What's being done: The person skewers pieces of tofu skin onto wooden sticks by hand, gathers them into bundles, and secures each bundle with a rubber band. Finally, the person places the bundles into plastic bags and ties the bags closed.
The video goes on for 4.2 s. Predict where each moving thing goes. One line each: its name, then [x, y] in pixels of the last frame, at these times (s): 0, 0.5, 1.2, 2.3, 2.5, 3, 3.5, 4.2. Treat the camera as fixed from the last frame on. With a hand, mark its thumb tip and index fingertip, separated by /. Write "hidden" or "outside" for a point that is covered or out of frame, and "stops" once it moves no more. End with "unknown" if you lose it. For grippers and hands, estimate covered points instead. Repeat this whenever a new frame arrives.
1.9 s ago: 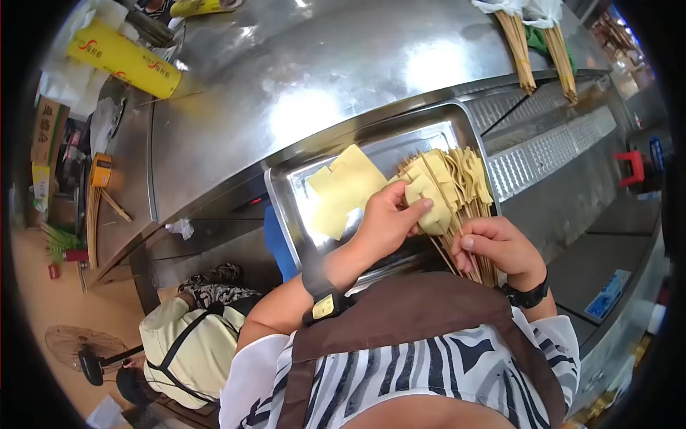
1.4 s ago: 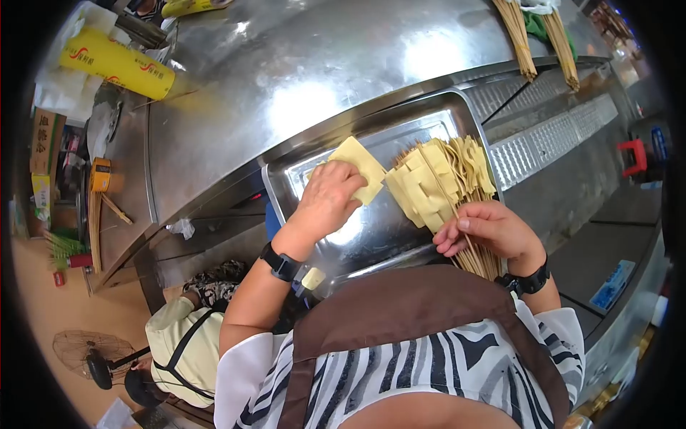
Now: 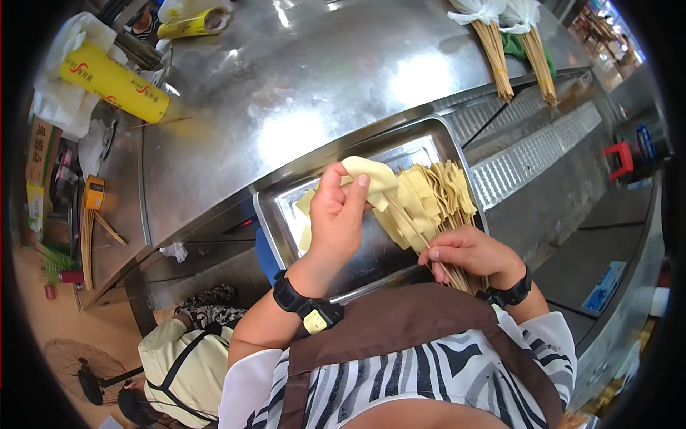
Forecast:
bundle of tofu skin skewers: [442, 222] [443, 222] hidden [442, 221] [446, 220] [446, 221] [448, 235] [450, 232]
tofu skin sheet: [371, 180] [379, 184] [388, 191] [402, 201] [397, 202] [408, 214] [412, 212] [420, 212]
left hand: [363, 176]/[366, 166] [373, 191]/[364, 171] [376, 189]/[376, 173] [389, 195]/[384, 180] [400, 207]/[391, 186] [409, 213]/[408, 196] [413, 206]/[408, 197] [380, 194]/[381, 194]

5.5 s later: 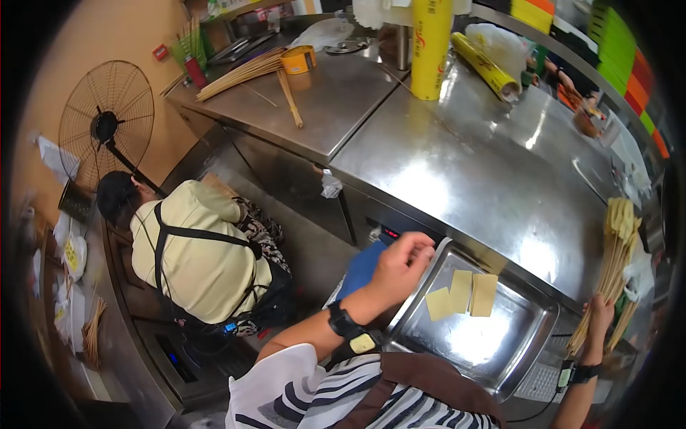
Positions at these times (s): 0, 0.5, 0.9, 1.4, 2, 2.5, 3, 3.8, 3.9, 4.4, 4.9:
bunch of bare wooden skewers: [289, 97] [289, 97] [294, 92] [292, 94] [290, 105] [319, 123] [479, 173] [559, 214] [559, 215] [553, 211] [555, 239]
single wooden skewer: [422, 102] [422, 102] [422, 102] [422, 102] [422, 102] [422, 102] [422, 102] [425, 107] [426, 107] [458, 48] [514, 194]
left hand: [429, 250]/[428, 243] [314, 112]/[294, 111] [311, 116]/[297, 114] [303, 116]/[293, 115] [295, 124]/[304, 128] [325, 180]/[331, 172] [437, 268]/[445, 263] [434, 109]/[434, 111] [434, 109]/[434, 107] [480, 53]/[478, 47] [512, 92]/[511, 93]
right hand: [599, 293]/[598, 296] [606, 299]/[616, 293] [509, 322]/[521, 310] [476, 297]/[481, 291] [489, 297]/[500, 272] [489, 296]/[503, 272] [483, 284]/[487, 256] [534, 302]/[519, 304] [536, 308]/[520, 311] [531, 303]/[514, 310] [545, 298]/[523, 310]

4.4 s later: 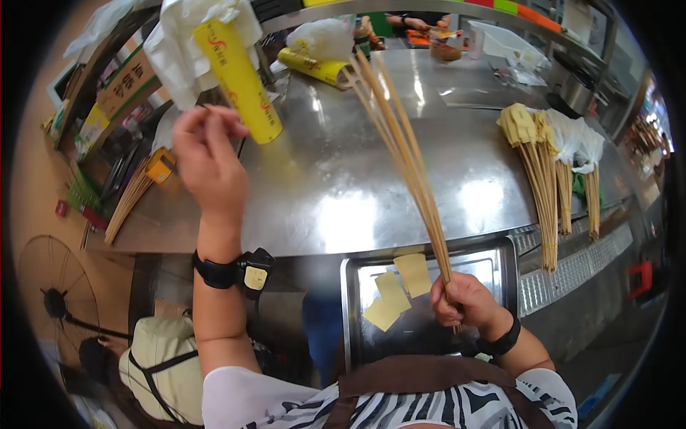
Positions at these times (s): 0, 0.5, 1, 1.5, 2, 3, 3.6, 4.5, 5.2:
bunch of bare wooden skewers: [416, 188] [439, 213] [439, 209] [430, 193] [405, 207] [345, 271] [350, 290] [420, 255] [428, 255]
single wooden skewer: [220, 112] [357, 204] [375, 193] [349, 132] [349, 179] [320, 230] [330, 240] [387, 224] hidden
left hand: [217, 118]/[215, 112] [277, 122]/[286, 116] [314, 115]/[317, 103] [266, 94]/[262, 88] [344, 216]/[357, 225] [322, 270]/[337, 281] [330, 314]/[349, 310] [407, 253]/[412, 234] [416, 225]/[429, 205]
right hand: [449, 285]/[435, 301] [465, 268]/[446, 295] [466, 258]/[443, 290] [457, 260]/[445, 283] [432, 271]/[422, 284] [402, 304]/[391, 321] [407, 310]/[397, 328] [440, 291]/[430, 315] [461, 332]/[454, 349]

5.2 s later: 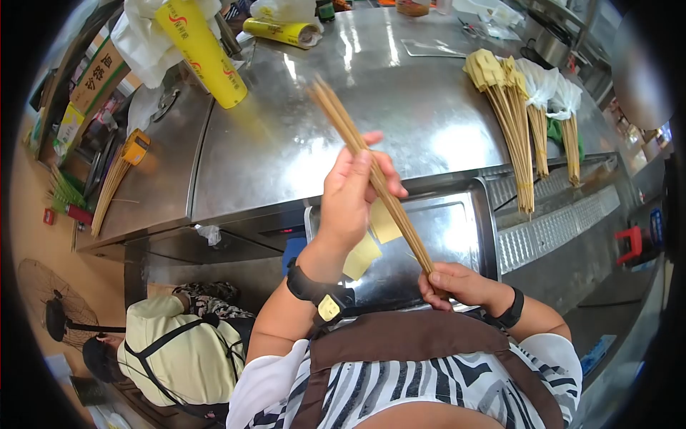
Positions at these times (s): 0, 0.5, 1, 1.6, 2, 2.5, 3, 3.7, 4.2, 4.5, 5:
bunch of bare wooden skewers: [378, 182] [394, 194] [400, 219] [425, 255] [422, 257] [421, 255] [422, 257] [421, 258] [433, 264] [437, 263] [432, 260]
tofu skin sheet: [359, 261] [359, 261] [359, 261] hidden hidden hidden hidden [355, 259] [359, 232] [377, 234] [379, 230]
left hand: [360, 151]/[376, 133] [395, 169]/[403, 149] [344, 127]/[359, 117] [406, 203]/[405, 188] [401, 223]/[398, 224] [399, 233]/[399, 233] [397, 238]/[399, 235] [354, 230]/[351, 217] [365, 228]/[365, 227] [375, 222]/[379, 214] [376, 225]/[380, 213]
right hand: [431, 272]/[426, 292] [435, 269]/[424, 292] [442, 280]/[433, 301] [427, 260]/[417, 266] [422, 268]/[417, 272] [424, 275]/[426, 275] [426, 281]/[425, 278] [426, 285]/[423, 281] [431, 290]/[431, 285] [436, 287]/[434, 282] [431, 284]/[432, 278]

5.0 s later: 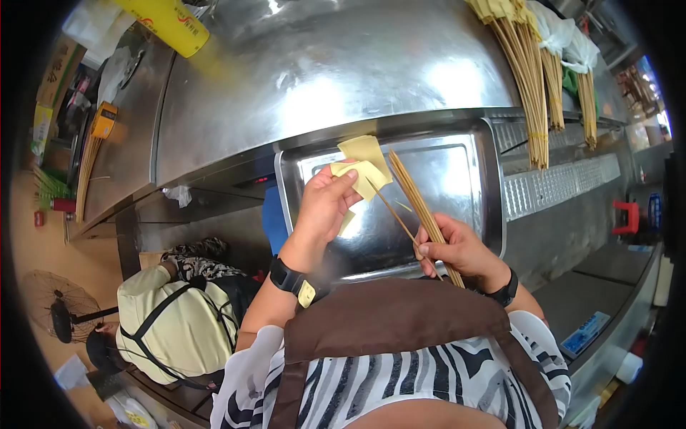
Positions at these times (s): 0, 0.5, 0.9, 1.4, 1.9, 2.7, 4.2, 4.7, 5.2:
bunch of bare wooden skewers: [424, 218] [415, 217] [422, 218] [425, 217] [422, 216] [426, 215] [451, 209] [449, 215] [454, 213]
tofu skin sheet: [360, 177] [344, 176] [349, 169] [361, 172] [369, 186] [378, 188] [430, 208] [425, 195] [427, 194]
left hand: [354, 172]/[360, 157] [343, 174]/[354, 165] [346, 170]/[354, 157] [366, 185]/[368, 161] [362, 183]/[360, 161] [363, 179]/[362, 166] [427, 183]/[427, 183] [412, 183]/[409, 186] [372, 190]/[374, 181]
right hand: [423, 249]/[424, 241] [416, 255]/[417, 247] [416, 250]/[422, 241] [419, 247]/[425, 237] [416, 247]/[421, 238] [418, 243]/[425, 235] [449, 233]/[439, 231] [442, 238]/[436, 230] [445, 236]/[447, 232]

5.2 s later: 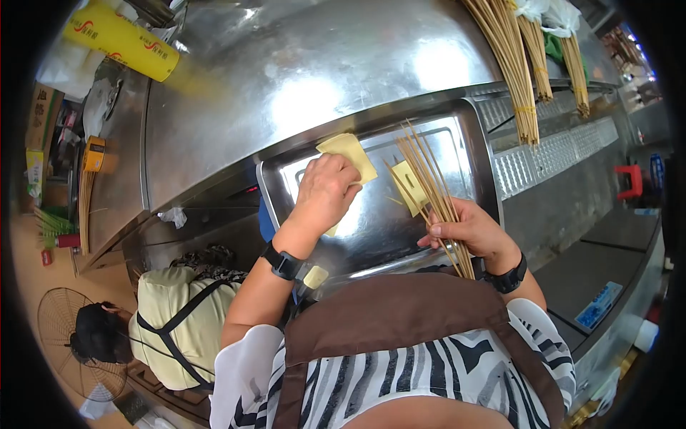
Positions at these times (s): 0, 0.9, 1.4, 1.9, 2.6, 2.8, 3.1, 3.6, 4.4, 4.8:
tofu skin sheet: [334, 182] [366, 177] [363, 182] [353, 157] [365, 169] [372, 179] [385, 192] [376, 180] [396, 199] [403, 190]
left hand: [356, 188]/[356, 180] [356, 169]/[367, 154] [352, 170]/[368, 162] [350, 161]/[354, 135] [360, 174]/[338, 140] [363, 178]/[360, 154] [377, 189]/[377, 170] [357, 173]/[359, 162] [396, 202]/[398, 183] [399, 181]/[406, 178]
right hand: [432, 229]/[434, 223] [428, 237]/[431, 227] [424, 240]/[429, 231] [425, 243]/[435, 232] [423, 237]/[432, 228] [419, 237]/[429, 230] [422, 237]/[432, 227] [418, 237]/[430, 228] [426, 233]/[430, 223] [435, 225]/[428, 224]

